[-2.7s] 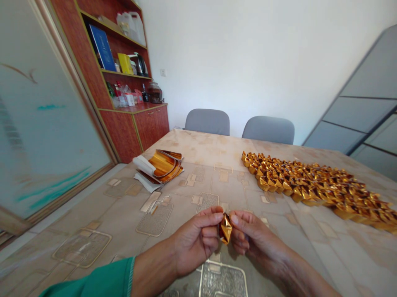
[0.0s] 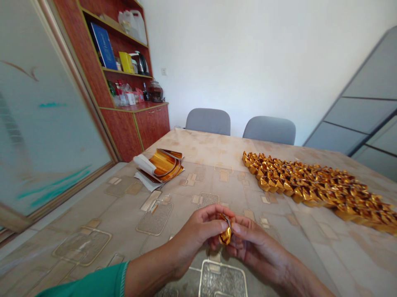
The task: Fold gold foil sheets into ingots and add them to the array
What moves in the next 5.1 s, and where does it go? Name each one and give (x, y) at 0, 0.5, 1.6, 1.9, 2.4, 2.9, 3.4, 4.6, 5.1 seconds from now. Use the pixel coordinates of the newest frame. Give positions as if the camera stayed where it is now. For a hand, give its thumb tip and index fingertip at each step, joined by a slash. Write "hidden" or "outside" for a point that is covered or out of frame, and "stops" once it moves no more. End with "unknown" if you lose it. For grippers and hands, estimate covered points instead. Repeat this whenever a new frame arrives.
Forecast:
folded gold foil ingot: (225, 232) (222, 222) (221, 220) (222, 220) (227, 212) (223, 206) (231, 211) (322, 215) (341, 213)
left hand: (231, 225)/(233, 221) (230, 233)/(232, 220) (225, 218)/(224, 217) (224, 220)/(225, 216) (221, 212)/(223, 207) (230, 220)/(222, 203) (220, 218)/(222, 200) (223, 217)/(225, 209) (223, 217)/(226, 213)
right hand: (231, 225)/(219, 223) (229, 223)/(225, 229) (229, 220)/(225, 227) (230, 218)/(225, 222) (237, 214)/(232, 216) (238, 209)/(229, 202) (238, 206)/(231, 199) (320, 217)/(319, 214) (338, 213)/(345, 206)

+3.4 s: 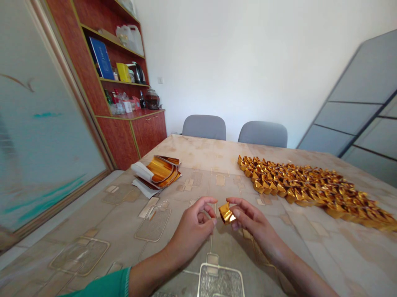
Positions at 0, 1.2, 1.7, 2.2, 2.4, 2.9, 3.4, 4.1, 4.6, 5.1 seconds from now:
folded gold foil ingot: (227, 214) (314, 214) (331, 212) (332, 211) (330, 209) hidden hidden hidden hidden hidden
gold foil sheet with white back: (156, 169) (156, 169) (156, 169) (156, 169) (156, 169) (156, 169) (155, 169) (154, 170) (155, 167) (215, 200)
left hand: (217, 221)/(218, 204) (219, 220)/(221, 212) (219, 220)/(222, 216) (217, 218)/(222, 218) (200, 199)/(207, 200) (160, 185)/(162, 179) (165, 183)/(164, 180) (156, 179)/(159, 186) (155, 174)/(157, 175) (210, 215)/(216, 215)
right hand: (232, 208)/(227, 202) (312, 216)/(311, 213) (328, 211)/(334, 204) (326, 208)/(341, 203) (330, 212)/(339, 204) (258, 220)/(249, 212) (221, 217)/(214, 219) (226, 218)/(220, 220) (231, 213)/(226, 219) (247, 192)/(229, 195)

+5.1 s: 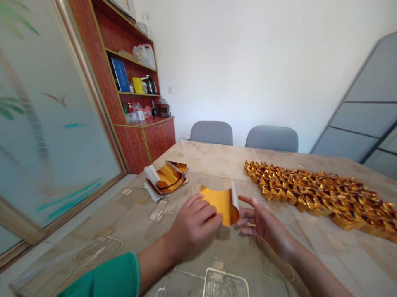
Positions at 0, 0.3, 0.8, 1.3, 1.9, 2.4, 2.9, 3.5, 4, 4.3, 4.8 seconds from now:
gold foil sheet with white back: (220, 205) (234, 220) (227, 231) (230, 235) (229, 225) (228, 224) (229, 223) (229, 225) (232, 226) (233, 229) (231, 233)
left hand: (215, 219)/(221, 219) (226, 234)/(230, 236) (208, 219)/(208, 206) (218, 256)/(222, 254) (211, 244)/(217, 227) (214, 237)/(222, 232) (225, 266)/(242, 246) (224, 271)/(240, 250) outside/(242, 249) outside/(241, 248) (201, 267)/(213, 247)
right hand: (252, 198)/(234, 200) (237, 213)/(234, 207) (244, 243)/(233, 242) (257, 257)/(238, 250) (248, 232)/(257, 252) (246, 235)/(254, 244) (245, 229)/(252, 241) (245, 227)/(250, 236) (238, 284)/(235, 249) (244, 281)/(238, 252) (245, 262)/(240, 261)

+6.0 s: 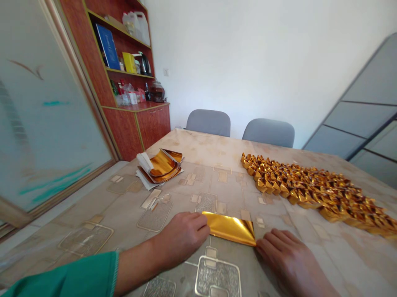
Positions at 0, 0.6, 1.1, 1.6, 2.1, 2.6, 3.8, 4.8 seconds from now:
gold foil sheet with white back: (226, 228) (232, 227) (233, 228) (234, 227) (235, 227) (242, 225) (235, 229) (237, 232)
left hand: (207, 233)/(203, 237) (209, 233)/(212, 233) (215, 225)/(209, 224) (216, 227)/(208, 222) (217, 227)/(208, 221) (219, 228)/(214, 229) (215, 247)/(229, 240) (213, 246)/(230, 239)
right hand: (261, 246)/(265, 259) (229, 237)/(229, 246) (230, 235)/(230, 243) (231, 233)/(227, 237) (223, 226)/(226, 237) (227, 226)/(226, 229) (241, 255)/(232, 252) (241, 264)/(227, 256)

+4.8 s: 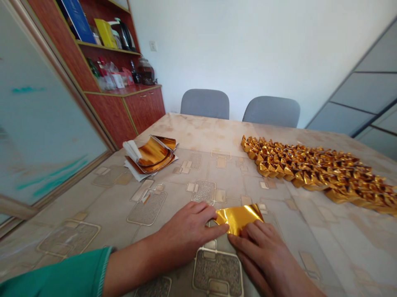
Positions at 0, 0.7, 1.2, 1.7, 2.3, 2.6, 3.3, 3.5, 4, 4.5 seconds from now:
gold foil sheet with white back: (238, 219) (235, 216) (226, 225) (232, 230) (234, 228) (239, 248) (252, 242) (249, 249) (240, 227) (235, 222)
left hand: (211, 235)/(230, 227) (213, 234)/(228, 223) (216, 214)/(219, 214) (221, 218)/(216, 220) (225, 211)/(216, 215) (231, 224)/(221, 224) (227, 237)/(228, 217) (233, 227)/(227, 214) (223, 224)/(225, 203) (230, 249)/(226, 254)
right hand: (242, 251)/(226, 244) (232, 229)/(224, 224) (231, 213)/(229, 217) (226, 212)/(221, 217) (228, 210)/(227, 216) (221, 208)/(226, 218) (245, 191)/(247, 201) (239, 194)/(242, 204) (244, 190)/(249, 187) (241, 192)/(250, 196)

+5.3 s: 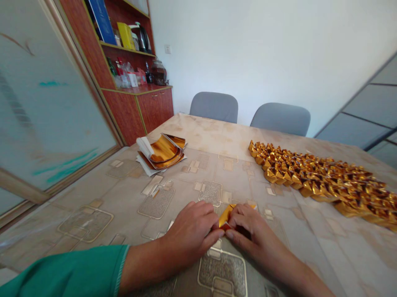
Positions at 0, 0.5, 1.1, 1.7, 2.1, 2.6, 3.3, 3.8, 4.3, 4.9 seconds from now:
left hand: (222, 232)/(215, 233) (214, 223)/(208, 227) (211, 248)/(218, 242) (215, 256)/(221, 240) (206, 263)/(223, 237) (209, 264)/(228, 237) (229, 227)/(224, 228) (227, 222)/(234, 206) (226, 209)/(219, 223) (229, 214)/(217, 229)
right hand: (227, 233)/(231, 240) (227, 224)/(231, 234) (226, 223)/(229, 233) (227, 227)/(227, 224) (232, 227)/(230, 230) (232, 243)/(224, 239) (239, 237)/(229, 236) (241, 207)/(238, 211) (239, 208)/(242, 215) (242, 213)/(245, 221)

